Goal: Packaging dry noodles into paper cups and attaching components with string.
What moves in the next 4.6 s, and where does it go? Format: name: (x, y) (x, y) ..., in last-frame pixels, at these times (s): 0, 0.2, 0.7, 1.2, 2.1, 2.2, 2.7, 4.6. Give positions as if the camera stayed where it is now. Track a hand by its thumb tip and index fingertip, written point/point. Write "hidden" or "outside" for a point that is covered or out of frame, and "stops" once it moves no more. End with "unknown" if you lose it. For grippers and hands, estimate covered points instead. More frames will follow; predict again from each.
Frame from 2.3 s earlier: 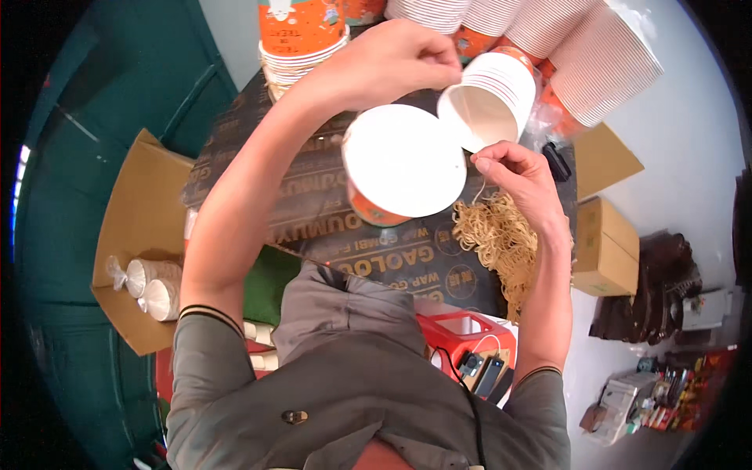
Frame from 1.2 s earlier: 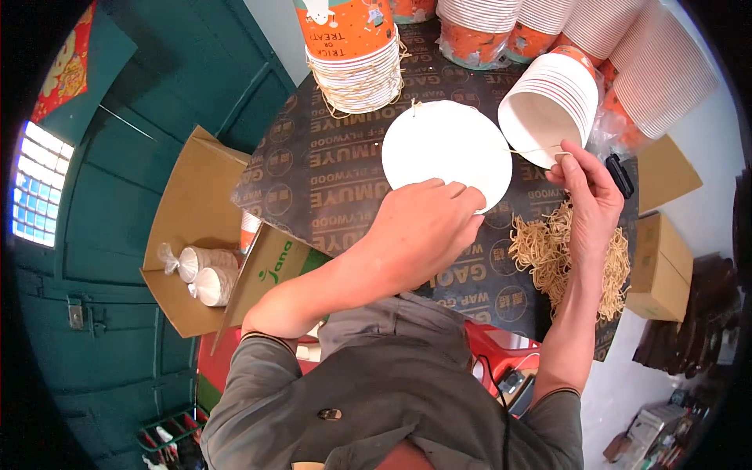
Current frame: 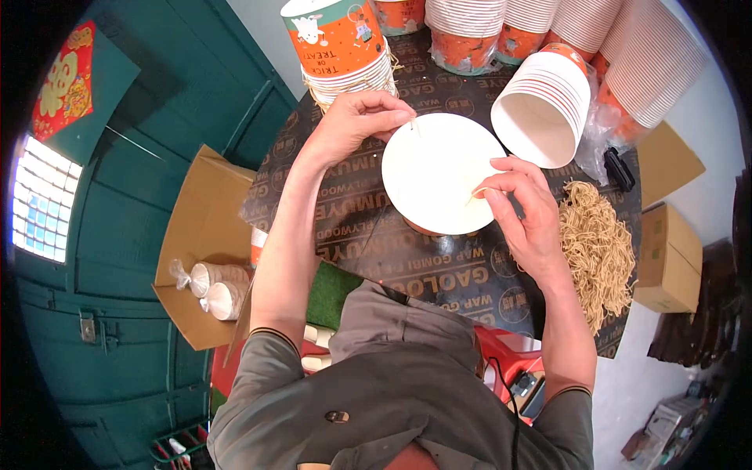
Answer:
orange Halloween paper bucket: (444, 174) (446, 175) (446, 174) (451, 172) (464, 162) (465, 162) (455, 168) (435, 156)
piece of tan string: (461, 182) (461, 183) (459, 185) (472, 194) (505, 176) (535, 165) (557, 81) (488, 204)
left hand: (407, 111)/(408, 116) (400, 108)/(404, 114) (418, 116)/(421, 114) (399, 103)/(407, 112) (490, 246)/(489, 214) (473, 232)/(478, 215) (454, 237)/(461, 222) (446, 231)/(455, 222)
right hand: (486, 195)/(487, 190) (489, 193)/(487, 194) (488, 193)/(487, 192) (492, 192)/(490, 186) (580, 152)/(565, 140) (639, 115)/(618, 99) unknown

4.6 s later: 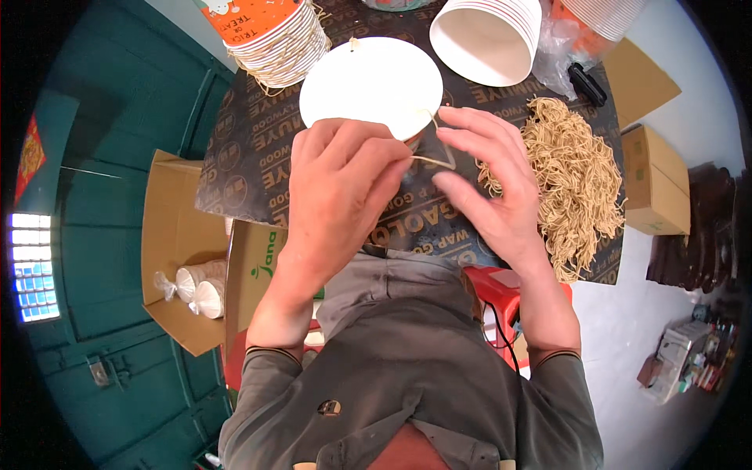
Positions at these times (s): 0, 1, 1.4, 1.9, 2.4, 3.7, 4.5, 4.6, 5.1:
orange Halloween paper bucket: (371, 89) (361, 94) (362, 95) (363, 92) (365, 87) (355, 116) (354, 116) (350, 117) (346, 119)
piece of tan string: (437, 127) (431, 105) (431, 106) (430, 102) (428, 99) (417, 100) (417, 103) (413, 104) (393, 130)
left hand: (396, 166)/(402, 152) (401, 148)/(396, 133) (405, 141)/(396, 119) (399, 134)/(392, 116) (383, 120)/(389, 114) (390, 137)/(388, 132) (395, 141)/(387, 140) (387, 137)/(380, 136) (383, 127)/(381, 128)
right hand: (443, 172)/(443, 136) (430, 152)/(440, 150) (425, 146)/(435, 145) (418, 140)/(429, 137) (423, 140)/(434, 138) (420, 147)/(429, 143) (417, 154)/(425, 142) (417, 153)/(426, 137) (405, 155)/(411, 135)

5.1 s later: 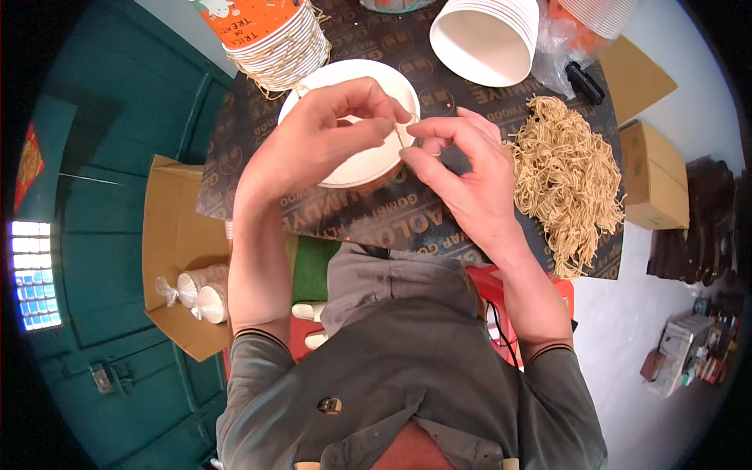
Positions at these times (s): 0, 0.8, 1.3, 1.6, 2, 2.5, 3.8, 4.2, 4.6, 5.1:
orange Halloween paper bucket: (351, 121) (353, 117) (370, 108) (370, 116) (371, 134) (389, 130) (401, 127) stops
piece of tan string: (399, 132) (421, 111) (448, 142) (459, 141) (446, 116) (444, 138) (454, 130) (465, 137) stops
left hand: (389, 128)/(387, 129) (421, 137)/(418, 139) (435, 165)/(433, 155) (438, 161)/(438, 153) (436, 135)/(432, 135) (451, 151)/(451, 150) (462, 153)/(456, 148) (464, 158)/(461, 149) (459, 146)/(463, 133) (453, 150)/(459, 138)
right hand: (411, 156)/(417, 136) (423, 122)/(428, 122) (448, 141)/(449, 114) (453, 138)/(450, 131) (468, 105)/(461, 109) (460, 99)/(453, 92) (470, 180)/(475, 163) (471, 164)/(474, 153) (473, 167)/(478, 161) (469, 156)/(468, 146)

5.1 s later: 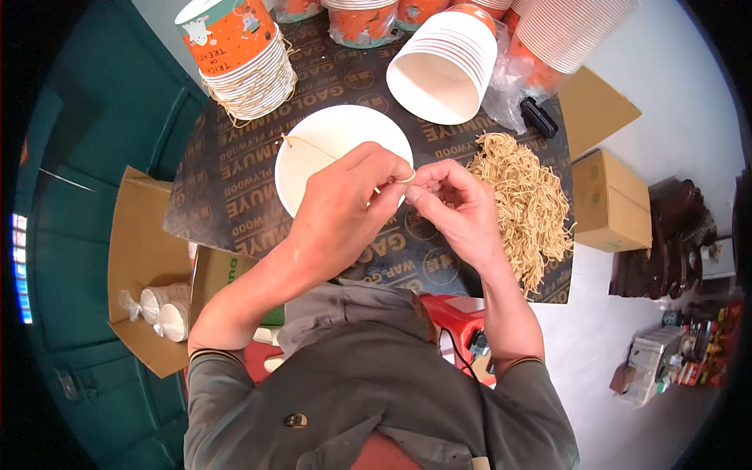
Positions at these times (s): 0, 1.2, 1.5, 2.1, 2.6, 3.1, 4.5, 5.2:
orange Halloween paper bucket: (343, 159) (343, 159) (343, 159) (343, 159) (343, 159) (343, 159) (364, 151) (377, 149)
piece of tan string: (407, 180) (409, 178) (403, 182) (395, 172) (407, 172) (393, 195) (391, 182) (414, 186)
left hand: (393, 188)/(399, 177) (398, 190)/(404, 173) (396, 190)/(396, 182) (388, 168)/(385, 174) (403, 179)/(403, 173) (400, 209)/(377, 208) (387, 190)/(381, 183) (404, 190)/(407, 181)
right hand: (409, 193)/(410, 183) (418, 190)/(412, 184) (427, 183)/(419, 185) (424, 207)/(423, 210) (423, 215)/(426, 208) (414, 217)/(410, 207) (408, 203)/(412, 196) (421, 210)/(426, 202)

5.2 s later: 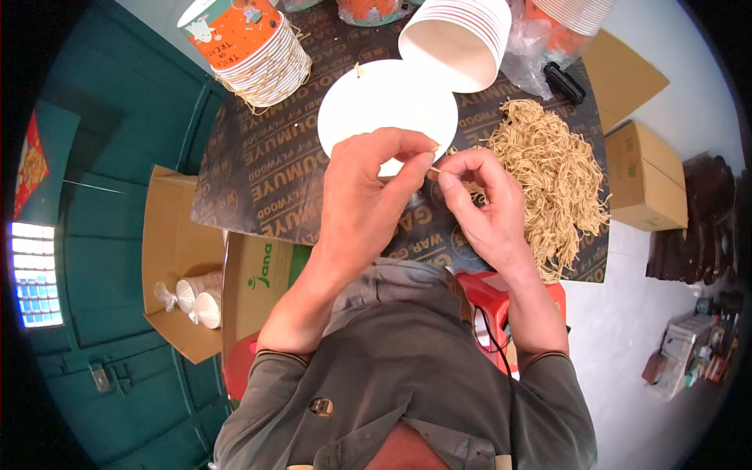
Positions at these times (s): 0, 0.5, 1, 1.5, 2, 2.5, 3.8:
piece of tan string: (432, 155) (441, 157) (441, 160) (438, 162) (443, 160) (436, 160) (444, 170)
left hand: (422, 159)/(425, 150) (427, 168)/(436, 134) (426, 179)/(442, 135) (426, 172)/(436, 128) (427, 179)/(441, 131) (424, 173)/(434, 122) (427, 177)/(433, 156)

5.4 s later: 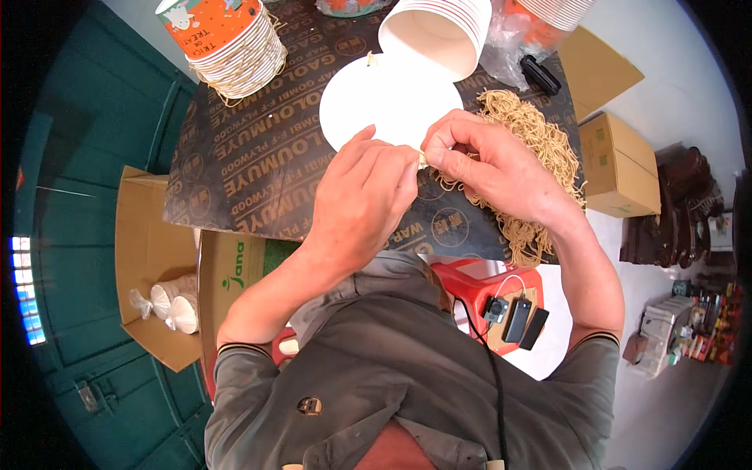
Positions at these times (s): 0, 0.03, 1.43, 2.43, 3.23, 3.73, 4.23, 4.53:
orange Halloween paper bucket: (390, 112) (389, 112) (393, 112) (412, 161) (340, 199) outside outside outside
piece of tan string: (421, 155) (420, 155) (416, 137) (394, 160) (377, 218) outside hidden hidden
left hand: (408, 170)/(411, 158) (407, 170)/(411, 159) (418, 175)/(420, 155) (403, 227)/(401, 220) (243, 190)/(279, 159) (128, 11)/outside outside/(157, 2) outside
right hand: (429, 152)/(435, 160) (430, 152)/(436, 161) (439, 134)/(440, 141) (360, 75)/(341, 53) (303, 94)/(314, 117) unknown

